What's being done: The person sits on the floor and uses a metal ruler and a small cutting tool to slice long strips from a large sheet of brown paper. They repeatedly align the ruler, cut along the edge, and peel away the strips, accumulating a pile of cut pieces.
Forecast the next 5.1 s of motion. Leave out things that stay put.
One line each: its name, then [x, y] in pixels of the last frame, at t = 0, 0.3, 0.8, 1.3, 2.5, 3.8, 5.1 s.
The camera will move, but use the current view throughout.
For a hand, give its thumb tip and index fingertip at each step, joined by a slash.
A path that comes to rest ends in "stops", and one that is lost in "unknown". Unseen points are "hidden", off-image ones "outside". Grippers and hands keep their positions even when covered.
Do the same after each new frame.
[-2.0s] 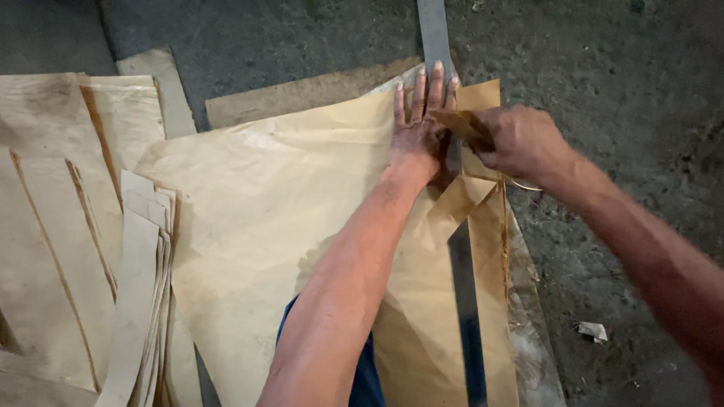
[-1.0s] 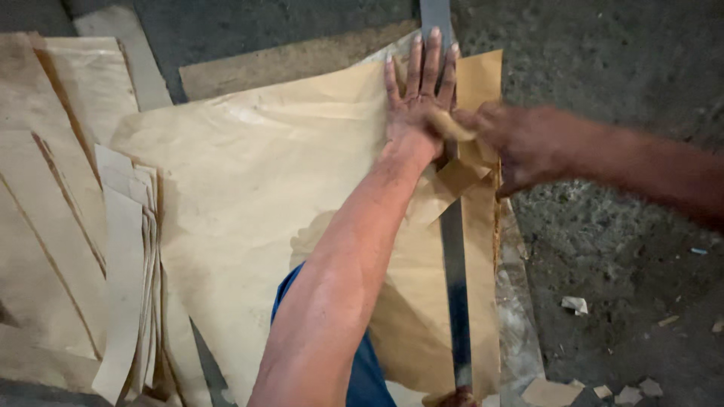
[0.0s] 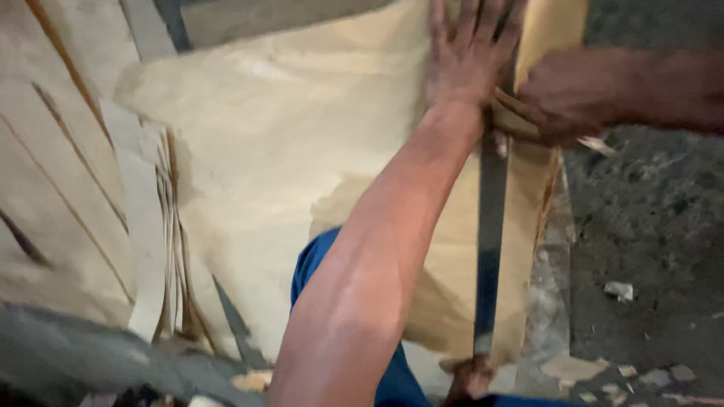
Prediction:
bunch of brown paper strips: [526, 124] [528, 124] [519, 124] [489, 196] [522, 141] [518, 147] [534, 95]
left hand: [486, 113]/outside [483, 72]/outside [517, 111]/outside [494, 120]/outside [479, 64]/outside [485, 93]/outside [500, 183]/[512, 82]
right hand: [545, 133]/[530, 122] [534, 148]/[542, 98] [537, 139]/[544, 123] [493, 220]/[495, 163] [523, 83]/[568, 12] [539, 148]/[536, 111] [534, 104]/[545, 82]

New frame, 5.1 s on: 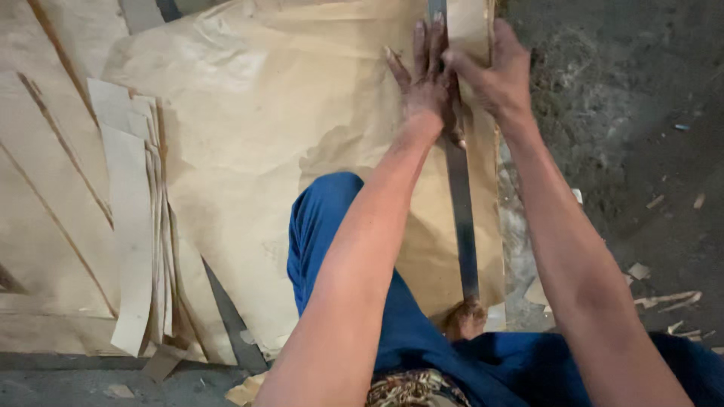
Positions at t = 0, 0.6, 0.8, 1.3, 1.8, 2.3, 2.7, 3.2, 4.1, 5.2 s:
bunch of brown paper strips: [471, 45] [496, 133] [466, 55] [488, 117] [488, 85] [515, 128] [490, 108] [495, 114] [521, 183] [488, 176]
left hand: [458, 131]/[453, 40] [442, 121]/[449, 69] [445, 126]/[444, 65] [445, 148]/[445, 97] [456, 215]/[442, 130] [446, 196]/[438, 126] [443, 204]/[444, 152] [451, 231]/[432, 155] [445, 225]/[439, 172] [453, 248]/[442, 197]
right hand: [471, 51]/[477, 34] [490, 148]/[488, 142] [489, 74]/[476, 73] [472, 170]/[464, 165] [455, 126]/[462, 113] [490, 162]/[481, 156] [456, 169]/[453, 156] [482, 153]/[473, 138] [491, 208]/[483, 195] [481, 216]/[495, 184]

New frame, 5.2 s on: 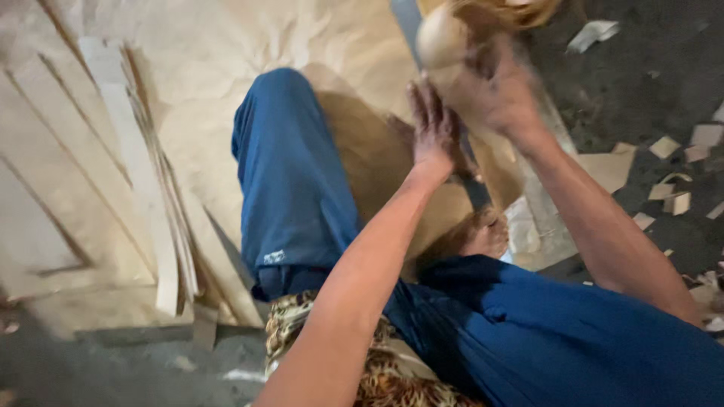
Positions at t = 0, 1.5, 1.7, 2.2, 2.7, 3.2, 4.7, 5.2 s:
bunch of brown paper strips: [464, 34] [474, 98] [483, 102] [447, 112] [446, 70] [472, 117] [507, 180] [507, 161]
left hand: [467, 165]/[443, 107] [455, 162]/[448, 110] [456, 163]/[443, 112] [473, 192]/[435, 122] [470, 185]/[430, 102] [479, 203]/[440, 122] [471, 210]/[446, 146] [465, 210]/[444, 147]
right hand: [467, 89]/[479, 46] [480, 155]/[475, 145] [491, 185]/[488, 188] [474, 182]/[481, 153] [466, 156]/[474, 145] [479, 183]/[476, 181] [489, 249]/[480, 247] [486, 227]/[483, 218]

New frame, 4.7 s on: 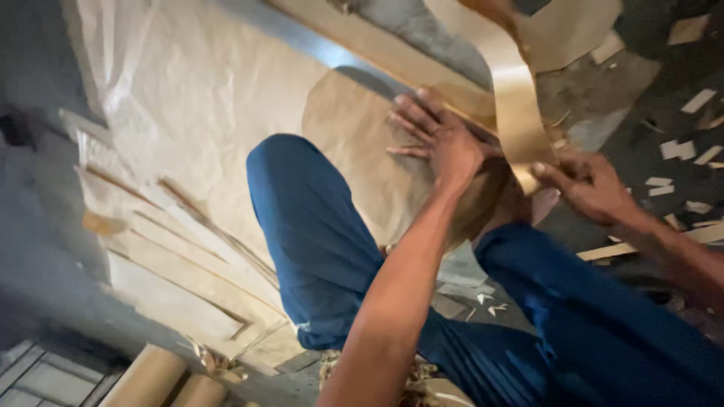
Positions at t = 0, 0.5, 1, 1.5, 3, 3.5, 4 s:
bunch of brown paper strips: [509, 79] [491, 62] [490, 54] [514, 84] hidden outside [462, 173]
left hand: [492, 132]/[417, 91] [487, 135]/[417, 93] [481, 148]/[415, 97] [492, 118]/[427, 80] [376, 317]/[419, 313] [411, 176]/[429, 169] [462, 187]/[496, 142]
right hand: [528, 165]/[523, 165] [510, 144]/[502, 136] [536, 181]/[528, 168] [623, 230]/[609, 218] outside [610, 68]/[614, 49] [459, 177]/[465, 150]

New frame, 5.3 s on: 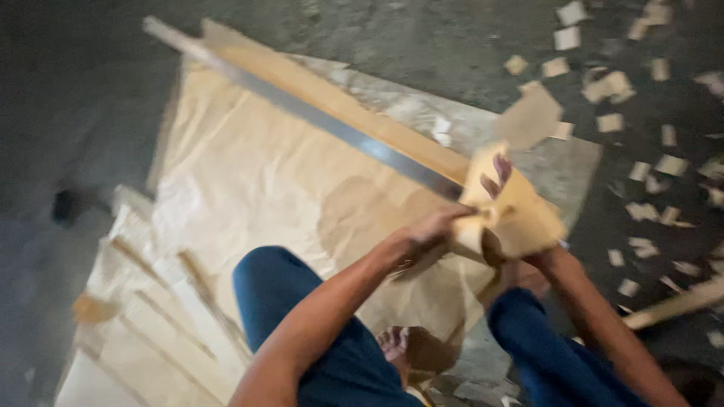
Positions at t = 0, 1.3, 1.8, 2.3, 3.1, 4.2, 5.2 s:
long metal ruler: [328, 124] [328, 124] [328, 124] [328, 124] [304, 158] [330, 174] [336, 168]
bunch of brown paper strips: [503, 215] [425, 151] [375, 39] stops
small cardboard template piece: [527, 118] [527, 118] [527, 118] [581, 222] [526, 273] [507, 236] [484, 231]
left hand: [475, 215]/[490, 213] [341, 118]/[358, 91] [313, 150]/[303, 89] [285, 168]/[285, 83] [293, 163]/[283, 125] [290, 168]/[259, 128] [288, 155]/[251, 109]
right hand: [470, 217]/[475, 180] [505, 201]/[510, 206] [515, 136]/[576, 96] [570, 247]/[581, 225] [554, 262]/[552, 237] [543, 232]/[561, 209] [505, 223]/[513, 204]

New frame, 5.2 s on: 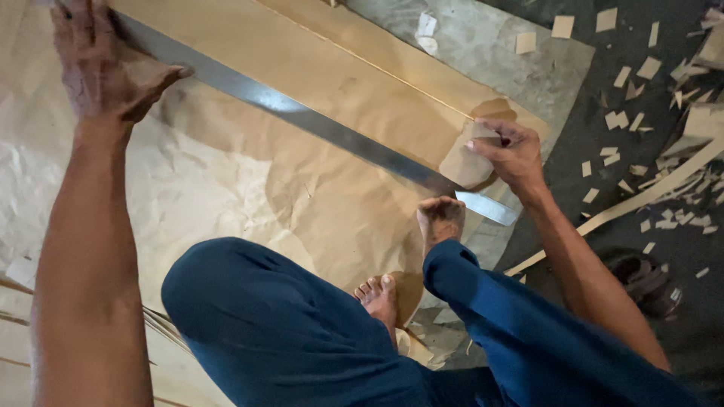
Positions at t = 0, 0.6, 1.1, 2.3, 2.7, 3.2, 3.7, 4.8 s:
long metal ruler: [260, 96] [247, 83] [189, 71] [185, 66] [195, 70] [247, 96] [252, 98] [221, 79]
small cardboard template piece: [471, 156] [506, 106] outside [193, 3] [194, 0] [457, 128] [443, 138] [235, 7]
left hand: [185, 79]/outside [196, 71]/[131, 13] [211, 85]/[134, 18] [208, 79]/[156, 29] [210, 82]/[157, 32] [191, 89]/[139, 40] [189, 87]/[130, 31] [209, 76]/[147, 22]
right hand: [472, 146]/[477, 124] [497, 116]/[498, 106] outside outside outside [452, 124]/[471, 96] [441, 133]/[454, 107] [242, 9]/outside

